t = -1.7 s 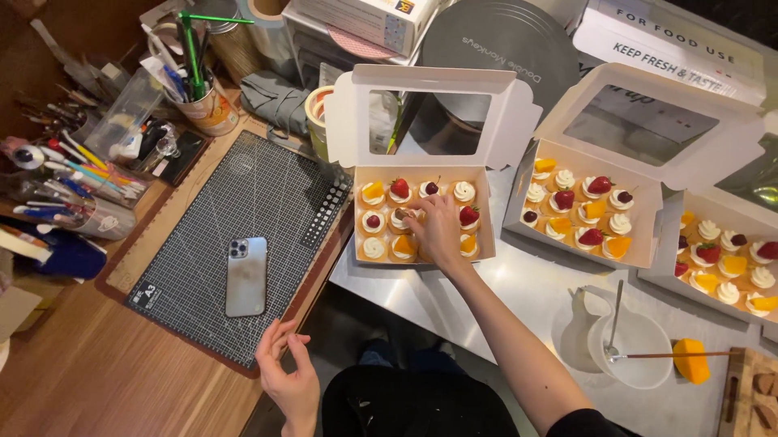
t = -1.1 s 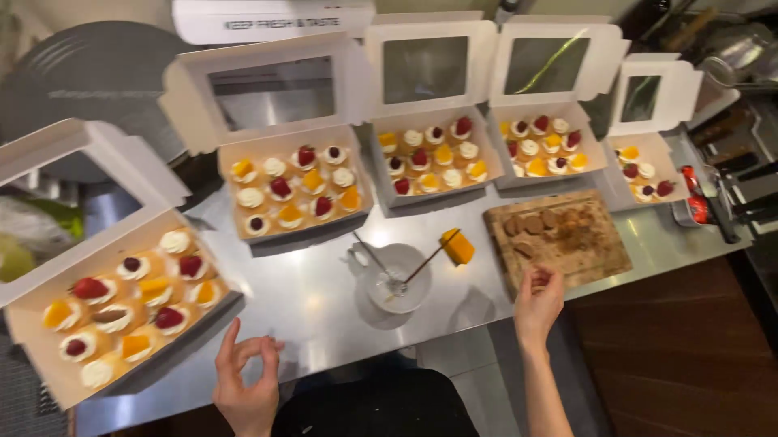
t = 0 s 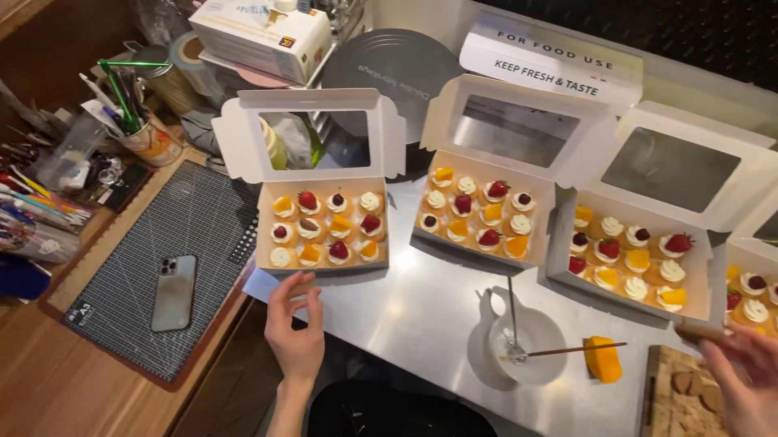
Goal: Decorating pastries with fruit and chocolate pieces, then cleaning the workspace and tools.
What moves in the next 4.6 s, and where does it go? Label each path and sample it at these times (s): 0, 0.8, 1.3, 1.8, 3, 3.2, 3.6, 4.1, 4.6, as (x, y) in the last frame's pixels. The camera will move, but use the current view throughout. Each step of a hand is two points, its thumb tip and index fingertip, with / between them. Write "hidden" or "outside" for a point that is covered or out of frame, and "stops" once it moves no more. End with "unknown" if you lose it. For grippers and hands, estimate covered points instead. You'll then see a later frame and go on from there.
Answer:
chocolate cookie half: (698, 330) (374, 191) (379, 196) (364, 195) (373, 201) stops
chocolate cookie half: (677, 380) (677, 380) (677, 380) (677, 380) (677, 380) (637, 384) (528, 308) (496, 212) (501, 190)
left hand: (314, 293)/(304, 274) (361, 198)/(356, 182) (367, 200)/(363, 187) (355, 198)/(348, 182) (684, 403)/(688, 393) (695, 400)/(691, 391) (553, 312)/(553, 309) (430, 246)/(429, 228) (337, 260)/(339, 250)
right hand: (695, 345)/(719, 321) (376, 195)/(375, 190) (379, 198)/(376, 192) (376, 201)/(377, 188) (715, 397)/(737, 373) (692, 399)/(713, 371) (572, 310)/(572, 304) (499, 211)/(504, 207) (497, 188)/(501, 187)

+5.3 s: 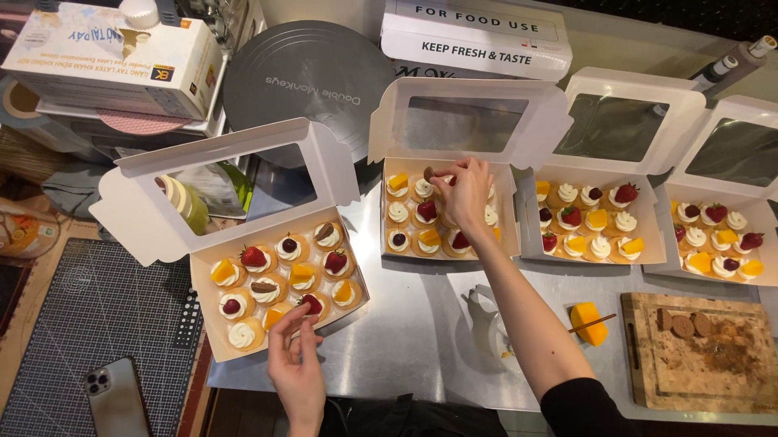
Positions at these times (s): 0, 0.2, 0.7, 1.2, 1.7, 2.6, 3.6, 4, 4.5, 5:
chocolate cookie half: (664, 319) (664, 319) (664, 319) (664, 319) (664, 319) (574, 226) (489, 205) stops
chocolate cookie half: (678, 327) (678, 327) (678, 327) (678, 327) (678, 327) (678, 327) (678, 327) (678, 327) (678, 327) (717, 341)
left hand: (304, 326)/(301, 312) (305, 325)/(302, 311) (302, 324)/(298, 310) (341, 305)/(339, 293) (591, 324)/(570, 290) (544, 235)/(538, 226) (482, 213)/(480, 209) (490, 208)/(488, 203) (700, 357)/(710, 337) (717, 354)/(736, 320)
right hand: (430, 179)/(435, 174) (428, 183)/(433, 178) (430, 187)/(434, 182) (673, 278)/(670, 250) (700, 337)/(697, 328) (585, 236)/(586, 218) (492, 209)/(495, 202) (544, 208)/(549, 190) (755, 395)/(756, 369) (768, 357)/(746, 348)

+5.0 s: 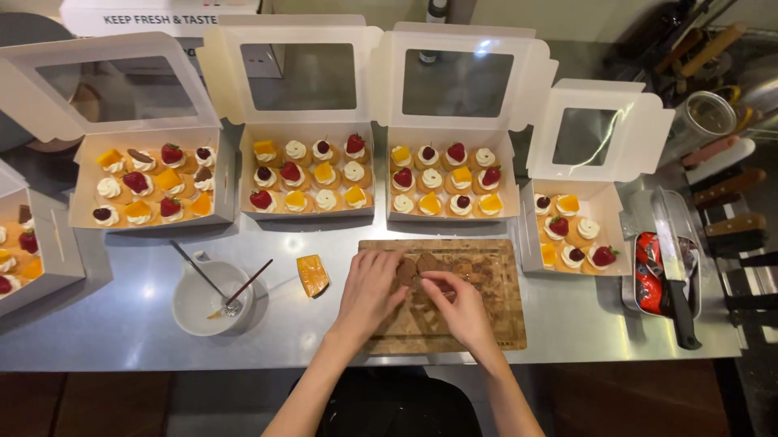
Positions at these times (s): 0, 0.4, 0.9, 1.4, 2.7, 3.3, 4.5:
chocolate cookie half: (407, 274) (368, 248) (289, 133) (301, 144) stops
chocolate cookie half: hidden hidden hidden hidden (416, 266) (373, 230) (347, 233)
left hand: (403, 288)/(405, 249) (364, 278)/(349, 232) (213, 274)/(203, 254) (186, 258)/(182, 244) (410, 278)/(417, 249) (354, 255)/(376, 224) (338, 240)/(337, 222)
right hand: (425, 283)/(421, 278) (370, 254)/(371, 243) (284, 133)/(290, 131) (298, 144)/(300, 137) (478, 284)/(478, 269) (376, 248)/(370, 218) (359, 238)/(358, 227)

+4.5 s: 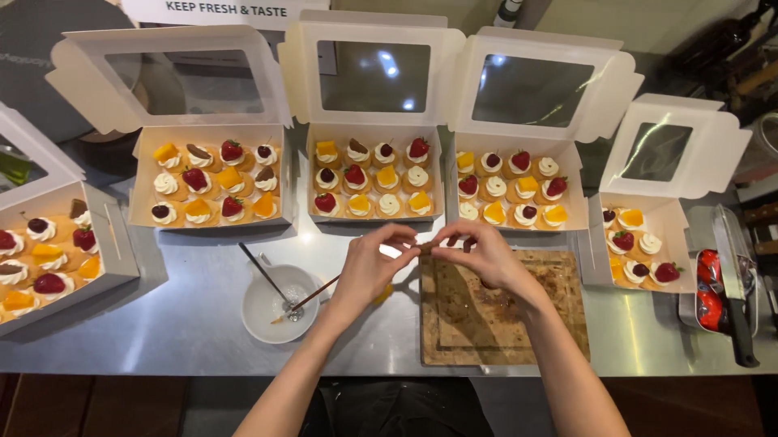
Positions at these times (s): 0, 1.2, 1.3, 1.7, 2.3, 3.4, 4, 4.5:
chocolate cookie half: (425, 248) (394, 198) stops
chocolate cookie half: (488, 276) (488, 276) (488, 276) (488, 276) (529, 302) (543, 160) (500, 179) (494, 183)
left hand: (418, 254)/(418, 236) (383, 204)/(380, 198) (391, 198)/(388, 193) (497, 293)/(486, 264) (538, 318)/(539, 289) (432, 288)/(426, 264) (426, 293)/(420, 270) (424, 293)/(418, 271)
right hand: (434, 253)/(432, 240) (401, 200)/(407, 187) (427, 194)/(432, 178) (563, 281)/(548, 279) (536, 309)/(532, 302) (548, 163)/(549, 162) (502, 180)/(508, 176) (496, 184)/(503, 180)

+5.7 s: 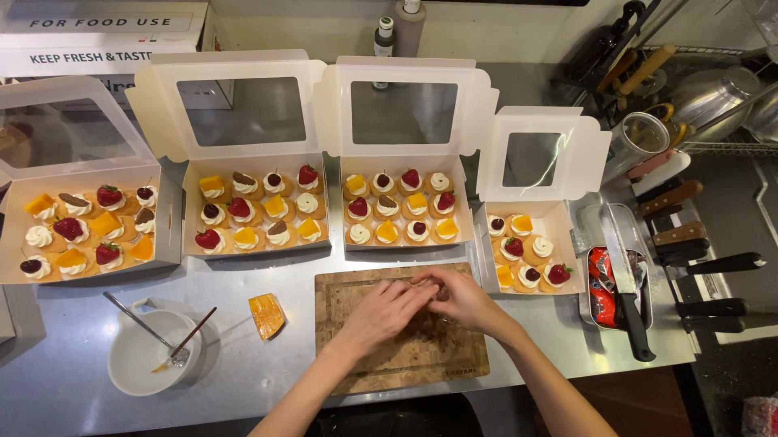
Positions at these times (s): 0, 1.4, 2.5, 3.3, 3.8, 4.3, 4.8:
chocolate cookie half: (433, 286) (436, 177) (436, 178) (436, 178) hidden hidden hidden
black-handled kitchen knife: (625, 285) (625, 285) (625, 285) (625, 285) (636, 278) outside outside
left hand: (413, 302)/(434, 284) (327, 296)/(324, 281) (343, 303)/(339, 288) (556, 338)/(546, 311) (579, 303)/(567, 280) outside outside
right hand: (420, 306)/(412, 282) (447, 173)/(441, 173) (415, 235)/(419, 239) (676, 375)/(683, 350) (632, 326)/(647, 293) outside outside/(772, 255)

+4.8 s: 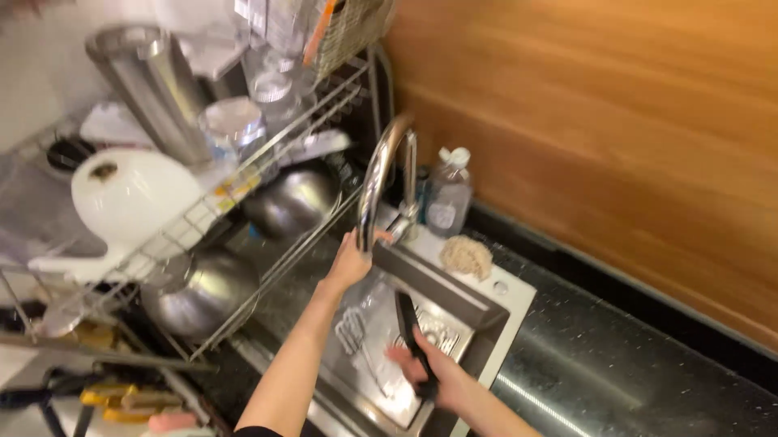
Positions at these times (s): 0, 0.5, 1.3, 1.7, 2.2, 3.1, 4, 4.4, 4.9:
black-handled kitchen knife: (412, 337) (377, 316) (359, 321) (369, 328) (393, 351) (370, 330) (361, 317) (378, 330) (447, 360)
left hand: (372, 246)/(392, 237) (371, 311)/(370, 322) (378, 323)/(364, 330) (377, 310)/(380, 320) (333, 328)/(341, 337) (368, 329)/(370, 332) (374, 313)/(368, 326) (374, 312)/(372, 326) (370, 233)/(379, 237)
right hand: (416, 327)/(392, 347) (375, 308)/(374, 332) (364, 344)/(377, 337) (386, 358)/(396, 348) (413, 369)/(423, 363) (384, 341)/(386, 346) (363, 334)/(376, 335) (394, 358)/(402, 345) (455, 373)/(463, 383)

